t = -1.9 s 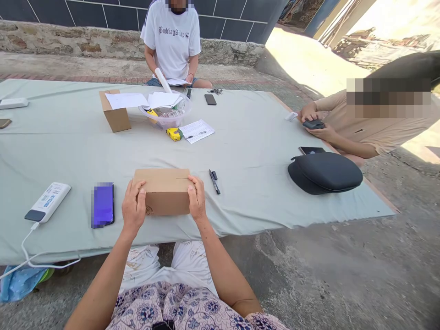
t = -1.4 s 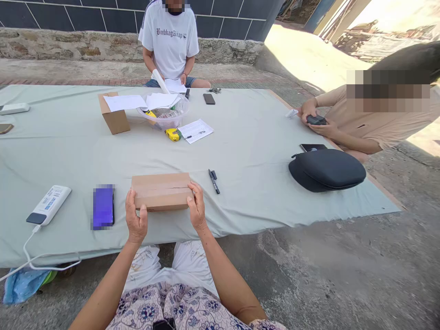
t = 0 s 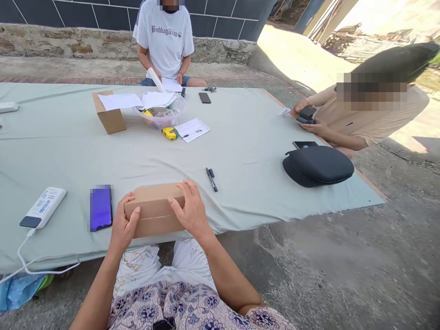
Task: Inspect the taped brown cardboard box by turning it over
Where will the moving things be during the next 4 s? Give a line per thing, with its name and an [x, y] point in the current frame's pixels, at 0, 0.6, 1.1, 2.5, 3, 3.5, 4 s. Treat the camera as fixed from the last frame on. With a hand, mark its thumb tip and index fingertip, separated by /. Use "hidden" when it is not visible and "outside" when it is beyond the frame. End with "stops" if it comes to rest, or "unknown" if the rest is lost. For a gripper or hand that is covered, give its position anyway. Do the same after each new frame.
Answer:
taped brown cardboard box: [155, 210] [164, 176] [165, 180] [167, 187] [159, 177] [165, 178] [166, 181]
left hand: [137, 207]/[133, 198] [157, 188]/[142, 183] [161, 194]/[144, 182] [149, 191]/[133, 184] [154, 188]/[145, 177] [167, 199]/[155, 181] [164, 201]/[153, 183]
right hand: [173, 197]/[178, 186] [174, 187]/[185, 170] [165, 194]/[188, 174] [190, 208]/[190, 197] [172, 208]/[170, 196] [170, 202]/[183, 184] [181, 200]/[186, 188]

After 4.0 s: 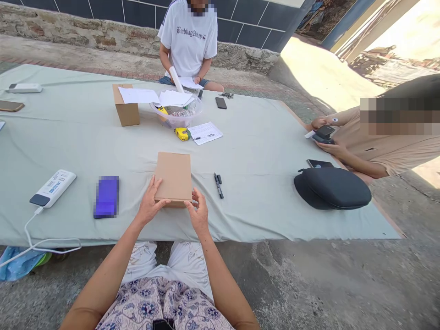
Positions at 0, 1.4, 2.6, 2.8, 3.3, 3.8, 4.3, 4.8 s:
left hand: [169, 198]/[160, 179] [158, 198]/[156, 187] [168, 196]/[158, 180] [165, 196]/[157, 180] [164, 198]/[158, 181] [156, 196]/[157, 191] [157, 187]/[152, 179] [159, 188]/[154, 179]
right hand: [186, 200]/[192, 189] [193, 200]/[193, 192] [177, 196]/[178, 192] [185, 196]/[180, 192] [184, 204]/[184, 198] [193, 200]/[192, 197] [187, 199]/[183, 197] [189, 201]/[189, 194]

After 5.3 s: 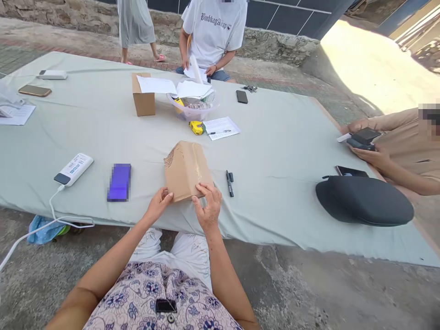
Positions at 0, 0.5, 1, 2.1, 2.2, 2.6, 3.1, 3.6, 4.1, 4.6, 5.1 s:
left hand: [174, 192]/[172, 190] [171, 193]/[166, 185] [176, 178]/[155, 154] [172, 175]/[161, 167] [169, 174]/[161, 166] [163, 160]/[156, 152] [168, 168]/[159, 160] [179, 192]/[170, 173] [174, 189]/[168, 171] [175, 192]/[170, 174] [135, 194]/[114, 185]
right hand: [192, 196]/[195, 187] [190, 194]/[193, 187] [199, 193]/[199, 184] [207, 183]/[208, 177] [210, 185]/[210, 177] [195, 196]/[200, 186] [189, 193]/[201, 184] [194, 188]/[198, 183] [196, 190]/[196, 187] [196, 193]/[198, 190] [198, 196]/[201, 192]

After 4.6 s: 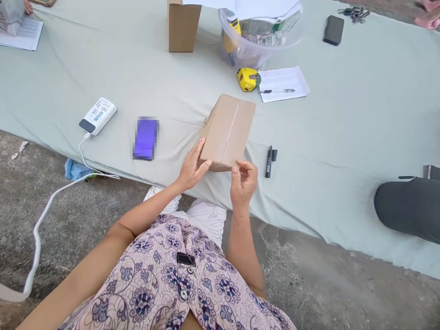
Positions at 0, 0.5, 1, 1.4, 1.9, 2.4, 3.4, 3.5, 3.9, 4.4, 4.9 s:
smartphone with purple screen: [146, 138] [146, 136] [148, 139] [175, 127] [198, 130] [188, 129] [143, 129] stops
left hand: [209, 162]/[205, 139] [160, 155]/[138, 142] [156, 155]/[133, 138] [182, 157]/[142, 134] [202, 161]/[164, 139] [196, 160]/[157, 138] [154, 147]/[132, 129] [167, 147]/[148, 126] [218, 155]/[211, 133] [208, 151]/[199, 131] [193, 150]/[194, 146]
right hand: [235, 167]/[236, 163] [234, 170]/[238, 166] [232, 169]/[235, 164] [232, 168]/[234, 163] [232, 168]/[234, 162] [231, 167]/[234, 162] [232, 166]/[232, 160] [231, 165]/[232, 160] [222, 159]/[231, 158] [225, 162]/[226, 150] [231, 162]/[231, 152]

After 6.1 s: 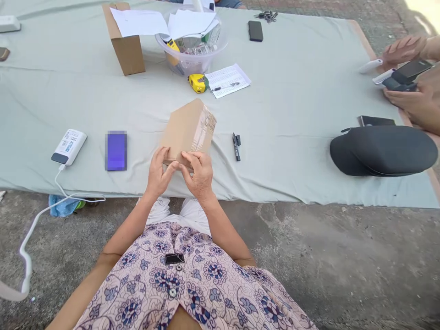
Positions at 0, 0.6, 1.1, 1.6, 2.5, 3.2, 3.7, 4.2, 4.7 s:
taped brown cardboard box: [188, 135] [198, 150] [201, 157] [201, 156] [189, 134] [182, 132] [182, 138] [187, 138] [187, 138]
left hand: [174, 163]/[169, 148] [189, 184]/[182, 161] [180, 188]/[174, 166] [176, 181]/[175, 161] [172, 162]/[178, 158] [181, 165]/[174, 146] [165, 159]/[162, 150] [168, 160]/[166, 150] [166, 165]/[166, 159]
right hand: [180, 164]/[181, 154] [196, 157]/[221, 129] [234, 141]/[232, 142] [244, 152]/[231, 143] [201, 165]/[205, 150] [190, 164]/[191, 150] [199, 166]/[201, 156] [202, 166]/[203, 158] [197, 168]/[199, 167]

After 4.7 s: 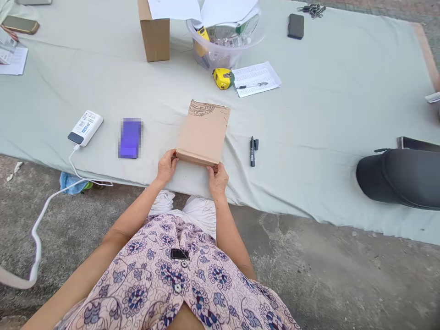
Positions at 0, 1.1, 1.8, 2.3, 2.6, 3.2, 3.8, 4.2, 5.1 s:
taped brown cardboard box: [203, 133] [209, 124] [212, 115] [213, 116] [215, 126] [204, 126] [202, 128] [201, 128] [195, 126]
left hand: [177, 159]/[178, 152] [200, 146]/[179, 132] [183, 145]/[182, 144] [184, 150]/[183, 141] [182, 154]/[180, 145] [191, 157]/[179, 149] [191, 154]/[179, 147] [182, 151]/[178, 148] [172, 154]/[165, 143]
right hand: [209, 166]/[210, 165] [214, 148]/[231, 147] [209, 151]/[211, 153] [212, 155]/[218, 146] [212, 161]/[214, 161] [210, 158]/[218, 155] [212, 157]/[216, 155] [217, 159]/[217, 153] [203, 159]/[197, 154]

